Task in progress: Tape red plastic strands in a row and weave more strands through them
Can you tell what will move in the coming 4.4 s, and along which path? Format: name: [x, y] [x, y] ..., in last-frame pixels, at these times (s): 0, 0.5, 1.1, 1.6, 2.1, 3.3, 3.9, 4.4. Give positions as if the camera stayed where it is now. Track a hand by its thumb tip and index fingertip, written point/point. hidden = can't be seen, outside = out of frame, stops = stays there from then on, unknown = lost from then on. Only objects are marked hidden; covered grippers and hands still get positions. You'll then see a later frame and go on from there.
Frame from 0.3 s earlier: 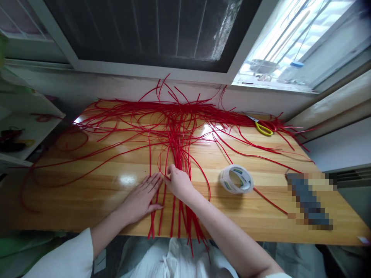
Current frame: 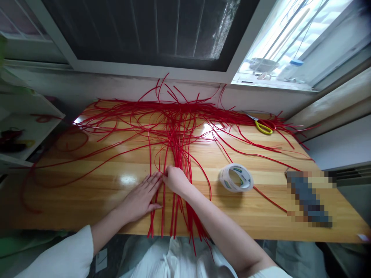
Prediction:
roll of clear tape: [236, 178] [236, 178] [236, 178] [236, 178] [236, 178] [227, 195] [205, 210] [202, 207]
bunch of short red plastic strands: [177, 167] [178, 168] [179, 169] [179, 169] [180, 166] [169, 152] stops
left hand: [161, 206]/[164, 179] [159, 207]/[170, 191] [160, 208]/[169, 190] [159, 207]/[167, 183] [159, 206]/[171, 195] stops
right hand: [165, 175]/[166, 175] [167, 175]/[166, 176] [165, 177]/[165, 188] [168, 185]/[167, 179] [168, 183]/[170, 180] [221, 178]/[213, 181] [182, 187]/[184, 192] [178, 185]/[177, 181]

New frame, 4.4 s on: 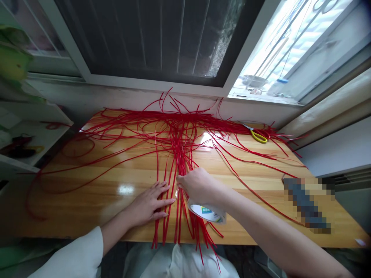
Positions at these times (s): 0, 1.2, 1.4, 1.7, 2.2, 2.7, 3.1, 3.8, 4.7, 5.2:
roll of clear tape: [207, 211] [187, 197] [187, 197] [182, 195] [179, 187] [180, 194] [187, 205] [181, 200] stops
left hand: [165, 214]/[175, 201] [165, 214]/[175, 201] [164, 214]/[175, 202] [165, 214]/[172, 203] [165, 214]/[171, 204] [162, 212]/[172, 201] [163, 214]/[172, 201] [161, 213]/[169, 205] stops
right hand: [184, 189]/[182, 186] [167, 181]/[168, 182] [166, 181]/[164, 179] [156, 180]/[155, 178] [153, 176]/[153, 180] [156, 179]/[157, 182] [157, 188]/[160, 192] [153, 188]/[155, 192] [151, 191]/[154, 190] [152, 189]/[156, 187]

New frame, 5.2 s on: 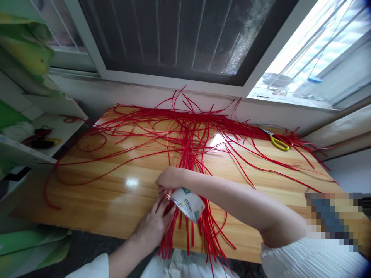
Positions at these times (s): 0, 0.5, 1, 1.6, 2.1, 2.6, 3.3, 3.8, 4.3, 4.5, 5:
roll of clear tape: [188, 204] [188, 200] [187, 196] [186, 195] [185, 193] [207, 181] [165, 188] [169, 192] [177, 196] [180, 193] [181, 192]
right hand: [160, 191]/[164, 188] [172, 196]/[170, 181] [186, 213]/[185, 181] [181, 209]/[182, 179] [177, 198]/[174, 176] [201, 192]/[192, 176] [164, 190]/[162, 171] [157, 187]/[157, 179] [162, 189]/[164, 182] [166, 182]/[168, 179] [167, 181]/[168, 179]

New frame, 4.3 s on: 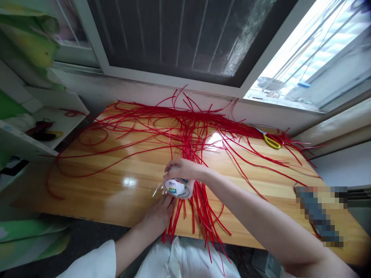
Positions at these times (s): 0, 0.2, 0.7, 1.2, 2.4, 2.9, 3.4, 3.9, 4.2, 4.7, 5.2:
roll of clear tape: [179, 185] [181, 184] [182, 183] [181, 185] [181, 182] [181, 180] [191, 179] [193, 180] [193, 177] [190, 177] [186, 176]
right hand: [165, 179]/[166, 174] [168, 173]/[169, 172] [169, 173]/[169, 172] [168, 178]/[170, 175] [186, 178]/[181, 170] [185, 192]/[182, 171] [191, 184]/[184, 161] [191, 186]/[181, 167] [189, 184]/[180, 167] [185, 185]/[177, 167] [181, 181]/[173, 164]

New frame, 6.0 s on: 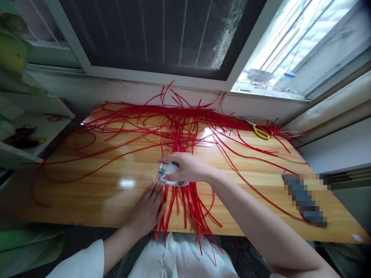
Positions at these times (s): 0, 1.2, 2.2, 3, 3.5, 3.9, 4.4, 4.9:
roll of clear tape: [172, 173] [163, 176] [153, 169] [154, 170] stops
bunch of short red plastic strands: [179, 149] [179, 149] [180, 180] stops
left hand: [164, 204]/[166, 190] [158, 172]/[160, 170] [155, 175]/[160, 172] stops
right hand: [166, 178]/[158, 162] [148, 169]/[154, 150] [168, 168]/[169, 172] [170, 169]/[167, 169] stops

